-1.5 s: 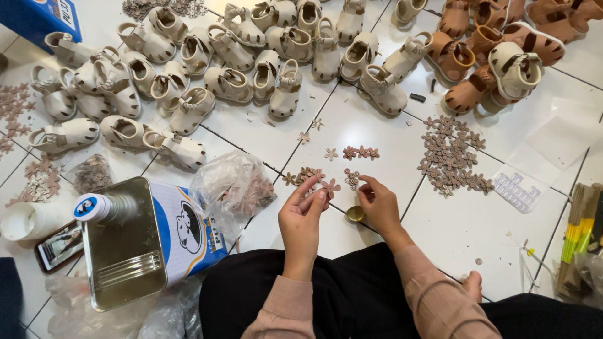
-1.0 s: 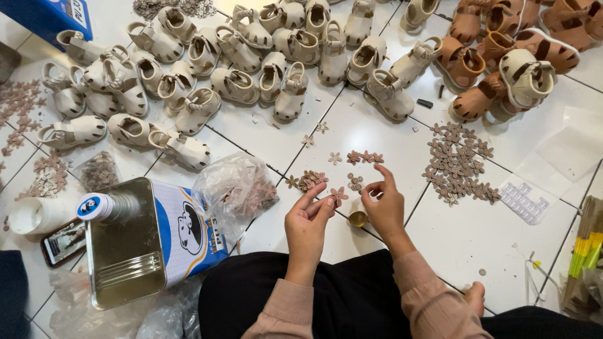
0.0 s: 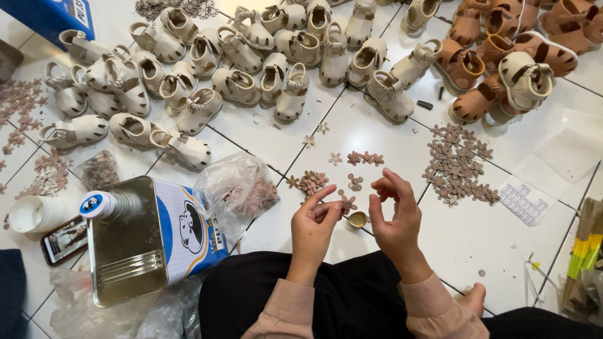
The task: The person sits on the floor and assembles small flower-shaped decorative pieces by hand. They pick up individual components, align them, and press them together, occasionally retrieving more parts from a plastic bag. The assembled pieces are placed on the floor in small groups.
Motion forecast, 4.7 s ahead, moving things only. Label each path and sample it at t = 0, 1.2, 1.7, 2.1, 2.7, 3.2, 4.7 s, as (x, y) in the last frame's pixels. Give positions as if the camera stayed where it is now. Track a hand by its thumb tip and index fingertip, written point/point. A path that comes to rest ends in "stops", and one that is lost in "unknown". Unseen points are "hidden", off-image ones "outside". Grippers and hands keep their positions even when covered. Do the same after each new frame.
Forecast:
pink flower cutout: (348, 203) (343, 210) (350, 165) stops
pink flower cutout: hidden hidden hidden hidden (329, 181) (333, 193) (329, 188)
small round flower centre: (348, 203) (343, 210) (350, 165) hidden hidden hidden hidden
left hand: (338, 204)/(335, 187) (344, 207)/(329, 186) (316, 195)/(306, 182) (289, 194)/(299, 187) (292, 190)/(295, 181) (323, 190)/(325, 185) (324, 189)/(326, 179)
right hand: (368, 197)/(385, 170) (357, 208)/(357, 181) (383, 193)/(393, 174) (355, 184)/(355, 159) (333, 183)/(337, 154) (340, 200)/(347, 162) (371, 233)/(355, 215)

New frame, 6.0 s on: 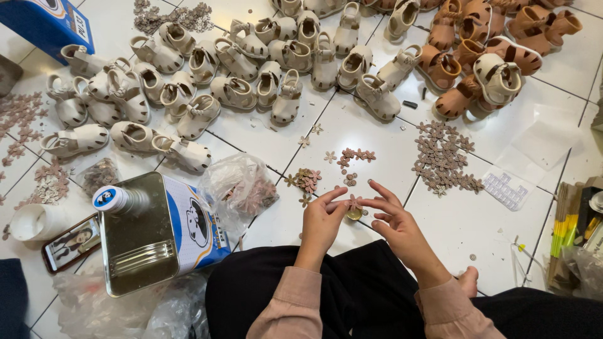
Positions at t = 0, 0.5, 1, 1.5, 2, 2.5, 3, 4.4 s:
pink flower cutout: (352, 202) (352, 202) (354, 202) (353, 202) (353, 202) (350, 202) (334, 191) (337, 195)
left hand: (346, 202)/(346, 189) (347, 201)/(346, 188) (348, 200)/(345, 188) (347, 202)/(346, 188) (347, 201)/(346, 188) (343, 201)/(340, 187) (328, 191)/(324, 177) (332, 193)/(328, 180)
right hand: (375, 225)/(360, 202) (373, 227)/(355, 200) (380, 227)/(355, 201) (379, 225)/(353, 203) (379, 225)/(352, 203) (399, 203)/(396, 186) (351, 185)/(359, 161) (358, 188)/(378, 152)

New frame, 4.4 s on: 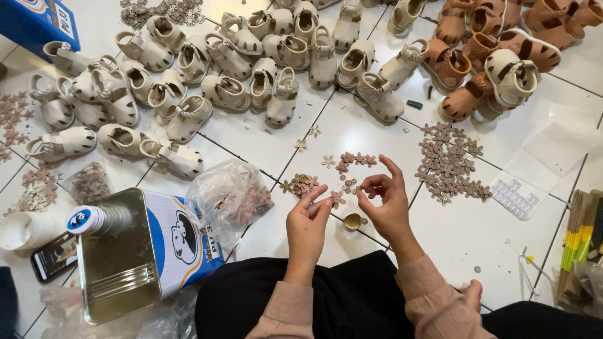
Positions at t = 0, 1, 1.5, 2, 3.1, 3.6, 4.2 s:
pink flower cutout: (336, 199) (341, 200) (338, 200) (337, 204) (347, 170) hidden hidden
small round flower centre: (358, 189) (341, 200) (338, 200) (337, 204) (347, 170) hidden hidden
left hand: (329, 201)/(326, 186) (333, 201)/(331, 187) (332, 199)/(326, 185) (336, 203)/(321, 184) (281, 196)/(287, 190) (265, 198)/(272, 189) (288, 189)/(289, 179)
right hand: (357, 195)/(379, 157) (356, 206)/(374, 166) (372, 199)/(378, 167) (361, 203)/(357, 175) (371, 188)/(377, 171) (323, 182)/(316, 157) (327, 185)/(337, 152)

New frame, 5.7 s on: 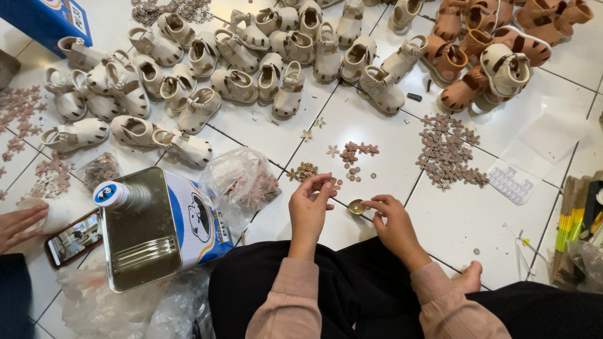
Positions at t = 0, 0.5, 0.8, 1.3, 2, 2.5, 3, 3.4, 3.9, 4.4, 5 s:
pink flower cutout: (332, 186) (340, 188) (353, 194) (352, 193) (352, 194) (326, 177) (332, 178) (342, 181) (344, 185) (343, 190) (351, 195)
small round flower centre: hidden hidden hidden hidden hidden hidden (349, 176) (346, 181) (344, 185) (343, 190) (351, 195)
left hand: (329, 184)/(331, 176) (336, 189)/(335, 177) (346, 194)/(339, 177) (347, 195)/(339, 177) (346, 195)/(339, 178) (321, 181)/(310, 166) (328, 182)/(315, 166) (336, 184)/(324, 168) (338, 187)/(329, 169) (342, 185)/(326, 168) (347, 190)/(324, 163)
right hand: (375, 215)/(363, 203) (379, 213)/(364, 199) (377, 213)/(363, 194) (372, 217)/(355, 192) (371, 217)/(359, 194) (358, 184)/(355, 168) (349, 178)/(357, 155) (347, 189)/(364, 159) (353, 185)/(372, 155) (366, 193)/(367, 168) (361, 191)/(361, 171)

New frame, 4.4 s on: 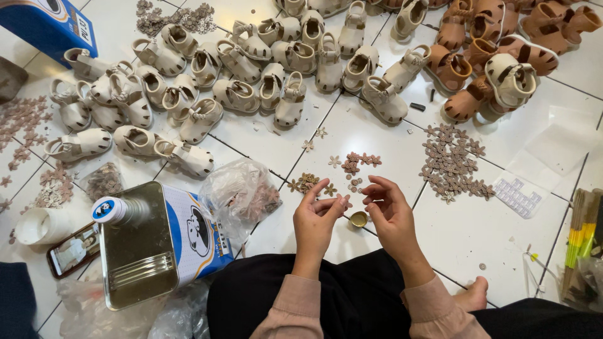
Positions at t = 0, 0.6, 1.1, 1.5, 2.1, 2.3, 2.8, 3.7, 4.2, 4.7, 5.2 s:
pink flower cutout: (345, 202) (353, 208) (367, 161) hidden hidden hidden hidden hidden hidden hidden hidden
pink flower cutout: (330, 190) (330, 190) (330, 190) (336, 195) (345, 202) (340, 199) (342, 200) (341, 199) (357, 207) stops
left hand: (344, 198)/(328, 179) (349, 203)/(326, 174) (297, 189)/(289, 178) (273, 195)/(281, 184) (342, 202)/(340, 200) (336, 199)/(334, 194) (338, 199)/(340, 194) (337, 199)/(339, 189) (350, 205)/(347, 192) stops
right hand: (368, 206)/(370, 180) (364, 204)/(363, 183) (367, 163)/(378, 148) (328, 191)/(321, 165) (374, 216)/(370, 198) (378, 233)/(361, 216) (374, 233)/(357, 217) (382, 228)/(363, 209) (383, 227)/(367, 205) (379, 230)/(357, 205) (382, 231)/(354, 207)

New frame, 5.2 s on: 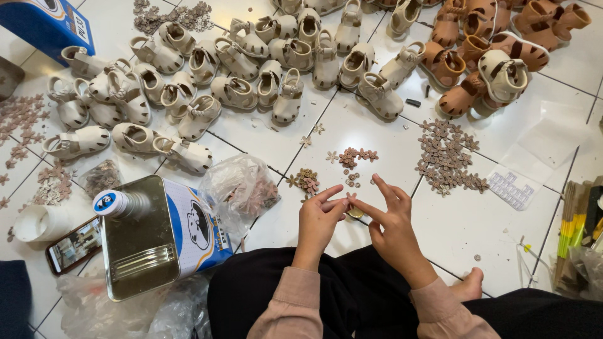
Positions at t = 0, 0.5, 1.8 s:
left hand: (346, 199)/(342, 186) (341, 199)/(338, 186) (337, 192)/(331, 177)
right hand: (379, 224)/(352, 201) (385, 212)/(379, 197) (350, 193)/(361, 172)

